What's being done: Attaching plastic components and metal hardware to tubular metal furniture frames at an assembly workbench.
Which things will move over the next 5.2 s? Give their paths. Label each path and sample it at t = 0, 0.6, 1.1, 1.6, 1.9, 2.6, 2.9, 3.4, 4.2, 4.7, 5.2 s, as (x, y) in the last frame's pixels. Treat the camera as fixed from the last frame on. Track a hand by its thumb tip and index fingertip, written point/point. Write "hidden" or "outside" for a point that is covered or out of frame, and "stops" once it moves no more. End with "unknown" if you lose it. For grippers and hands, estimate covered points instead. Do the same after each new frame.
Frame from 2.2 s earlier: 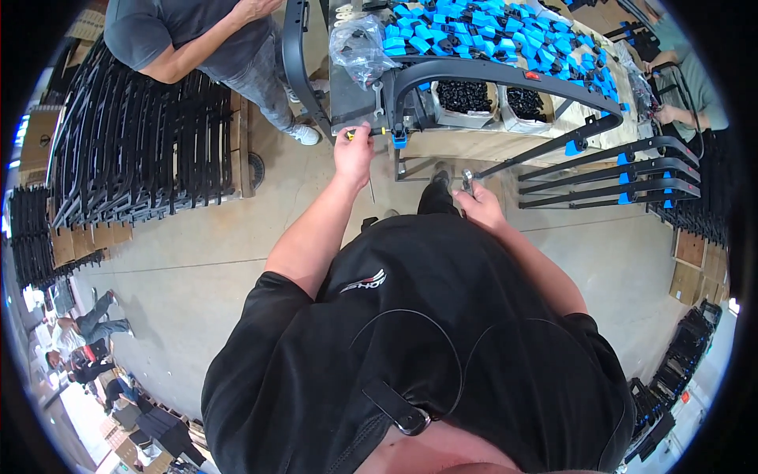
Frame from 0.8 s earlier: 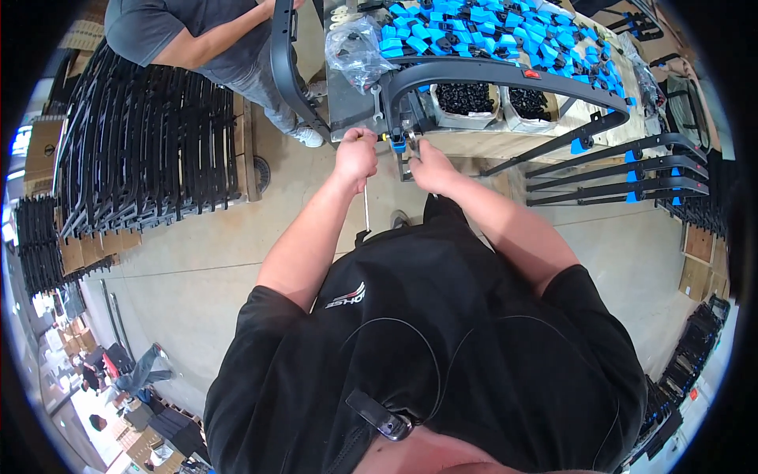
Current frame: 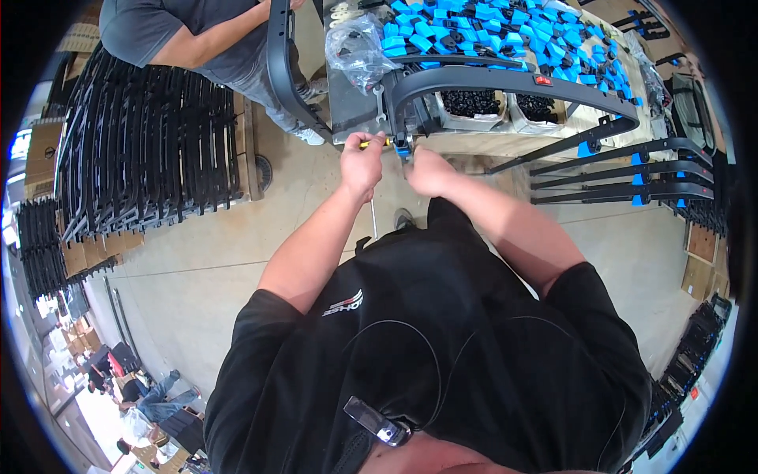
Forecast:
silver ratchet wrench: (410, 164) (412, 187) (409, 189) (406, 186) (413, 184) (410, 181) (411, 178) (411, 178) (410, 171) stops
left hand: (379, 137)/(375, 144) (379, 136)/(375, 142) (377, 138)/(372, 144) (377, 136)/(371, 142) (375, 135)/(370, 140) (376, 137)/(369, 144) (377, 137)/(370, 142) (377, 138)/(366, 137) (380, 167)/(373, 165) (389, 179)/(386, 184) (382, 163)/(374, 163)
right hand: (408, 163)/(412, 162) (403, 166)/(407, 168) (402, 169)/(410, 168) (400, 177)/(406, 178) (398, 173)/(399, 179) (401, 180)/(407, 187) (405, 176)/(413, 173) (401, 189)/(407, 181) (393, 198)/(408, 190) (404, 195)/(420, 175) (399, 196)/(418, 177)

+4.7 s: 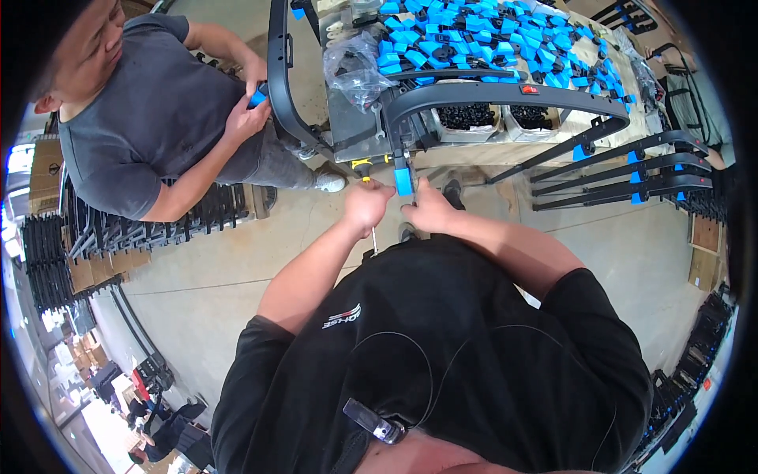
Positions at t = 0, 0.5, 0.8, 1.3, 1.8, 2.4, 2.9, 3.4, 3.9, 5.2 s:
yellow and black T-handle hex key: (364, 165) (363, 164) (366, 162) (360, 161) (326, 173) (545, 167) (597, 170) (596, 149) (580, 143) (583, 144)
silver ratchet wrench: (416, 187) (415, 185) (430, 174) (524, 204) (560, 196) (573, 181) (572, 162) (561, 171) (584, 172) (579, 183)
left hand: (392, 193)/(389, 198) (385, 178)/(377, 178) (386, 172)/(381, 174) (373, 160)/(372, 166) (333, 173)/(334, 176) (545, 185)/(539, 181) (583, 164)/(582, 166) (575, 163)/(560, 144) (592, 156)/(587, 158) (583, 172)/(578, 171)
right hand: (406, 208)/(421, 188) (401, 210)/(420, 190) (420, 187)/(426, 181) (512, 208)/(510, 206) (556, 203)/(551, 200) (578, 190)/(566, 178) (594, 171)/(581, 160) (596, 147)/(592, 146) (590, 137)/(577, 143) (591, 139)/(580, 148)

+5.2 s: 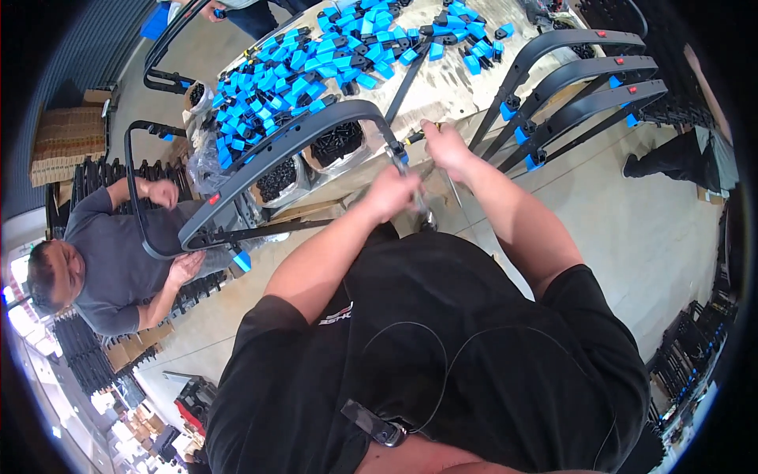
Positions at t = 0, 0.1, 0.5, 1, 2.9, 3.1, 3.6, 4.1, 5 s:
yellow and black T-handle hex key: (422, 134) (423, 134) (433, 134) (430, 133) (419, 136) (437, 124) (334, 198) (289, 186) (289, 186)
silver ratchet wrench: (412, 190) (408, 179) (408, 190) (394, 166) (352, 191) (288, 192) (281, 233) hidden hidden
black U-shaped tubular frame with blue latches: (272, 154) (272, 154) (272, 154) (272, 154) (272, 154) (272, 154) (272, 154) (269, 161) (296, 157)
left hand: (410, 176)/(408, 175) (416, 185)/(412, 181) (413, 177)/(411, 179) (407, 163)/(415, 166) (365, 186)/(363, 186) (300, 199)/(298, 198) (291, 243)/(278, 231) (248, 254)/(237, 252) (254, 238)/(247, 240)
right hand: (425, 125)/(427, 138) (420, 129)/(426, 139) (413, 137)/(421, 143) (410, 141)/(419, 144) (419, 150)/(427, 121) (419, 139)/(435, 121) (303, 192)/(305, 187) (386, 183)/(398, 182) (400, 154)/(417, 156)

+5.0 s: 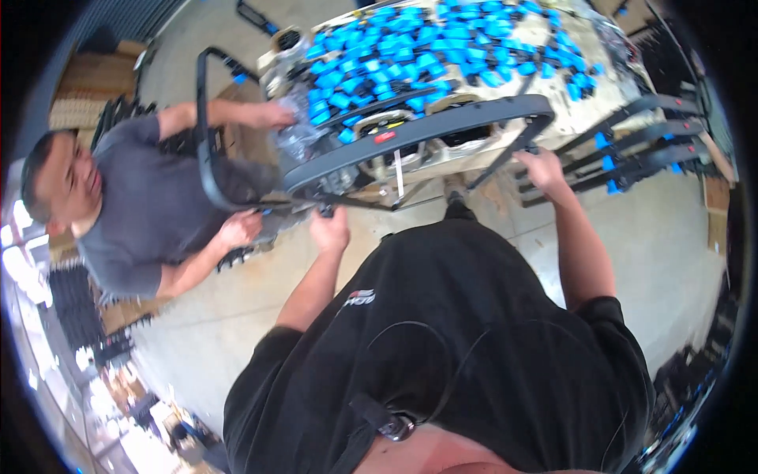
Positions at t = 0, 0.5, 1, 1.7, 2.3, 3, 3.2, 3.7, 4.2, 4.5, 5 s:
yellow and black T-handle hex key: (397, 160) (397, 160) (397, 160) (386, 155) (537, 170) (555, 145) (551, 139) (534, 141) stops
silver ratchet wrench: hidden hidden hidden hidden (501, 197) (492, 177) (491, 187) (511, 189) (512, 185) (518, 183) (520, 188)
black U-shaped tubular frame with blue latches: (415, 129) (408, 127) (414, 119) (392, 119) (402, 114) stops
left hand: (334, 209)/(322, 211) (344, 215)/(317, 199) (349, 205)/(335, 195) (380, 166)/(389, 174) (500, 218)/(492, 226) (495, 164)/(496, 163) (500, 169)/(493, 166) (521, 169)/(517, 162) (528, 168)/(513, 152) (534, 167)/(522, 157) (535, 180)/(523, 165)
right hand: (515, 151)/(524, 157) (516, 150)/(524, 157) (520, 151)/(527, 154) (508, 149)/(518, 146) (517, 177)/(503, 182) (554, 152)/(551, 142) (550, 139)/(544, 142) (541, 132)/(531, 139) (540, 133)/(531, 141) stops

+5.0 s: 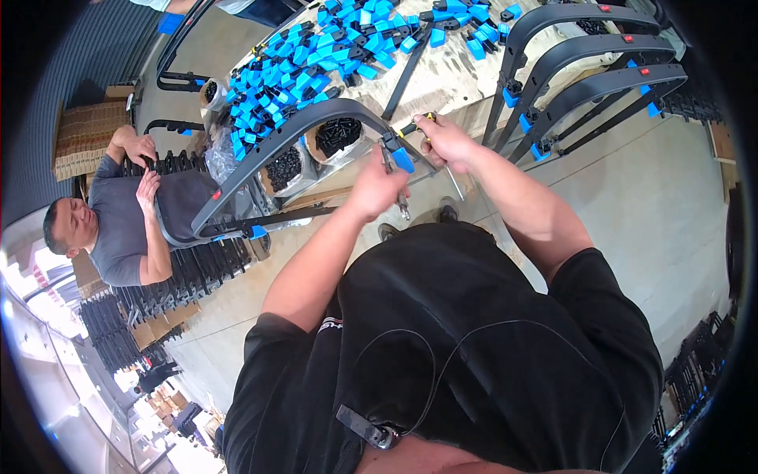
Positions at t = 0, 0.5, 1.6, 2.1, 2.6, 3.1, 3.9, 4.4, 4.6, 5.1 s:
yellow and black T-handle hex key: (419, 124) (418, 124) (446, 116) (352, 176) (291, 173) stops
silver ratchet wrench: (396, 185) (400, 175) (348, 171) (292, 192) hidden hidden hidden hidden hidden hidden
black U-shaped tubular frame with blue latches: (269, 143) (269, 143) (269, 143) (269, 143) (269, 143) (283, 137) (275, 152) (285, 153) (287, 155) (275, 156)
left hand: (409, 173)/(402, 158) (414, 175)/(406, 190) (362, 177)/(361, 182) (294, 193)/(290, 188) (267, 219)/(263, 224) (268, 214)/(264, 218) (272, 227)/(270, 232) (272, 226)/(271, 233) (271, 226)/(268, 230) (266, 217)/(259, 219)
right hand: (415, 118)/(419, 132) (423, 144)/(431, 156) (450, 140)/(447, 142) (367, 186)/(374, 187) (323, 184)/(336, 176) (399, 146)/(423, 144) (401, 155)/(418, 155) (405, 150)/(417, 124) (406, 149)/(409, 130) (395, 145)/(410, 110)

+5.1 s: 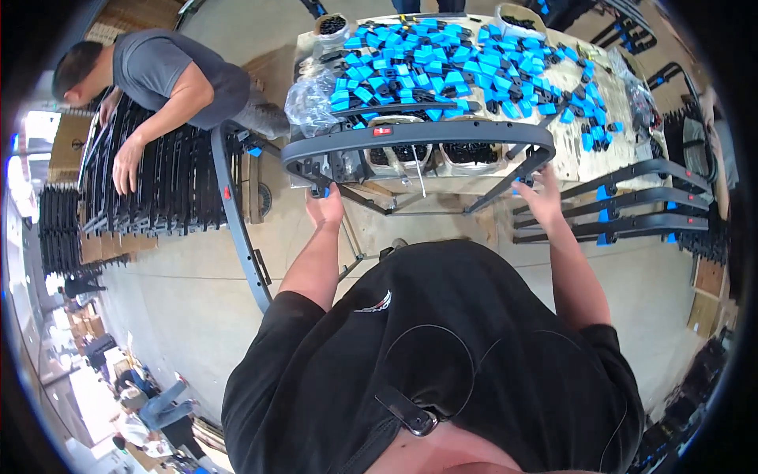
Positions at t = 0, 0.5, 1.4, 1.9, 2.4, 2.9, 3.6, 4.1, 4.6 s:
black U-shaped tubular frame with blue latches: (412, 132) (404, 128) (403, 155) (466, 274) (646, 272) (652, 288) (676, 278) (674, 255) (674, 225)
black U-shaped tubular frame with blue latches: (229, 201) (229, 201) (220, 219) (206, 226) (212, 216) (218, 198) (223, 190) (227, 179) (233, 201)
left hand: (334, 184)/(320, 182) (347, 192)/(338, 201) (259, 275)/(250, 280) (240, 278)/(239, 282) (244, 268)/(240, 272) (249, 260)/(240, 265) (256, 256)/(247, 261) (258, 254)/(248, 258) (263, 257)/(262, 264)
right hand: (516, 186)/(536, 164) (487, 144)/(498, 126) (425, 189)/(440, 165) (474, 305)/(482, 294) (639, 307)/(650, 306) (659, 304)/(672, 301) (691, 292)/(692, 286) (684, 274)/(686, 269) (609, 282)/(614, 281)

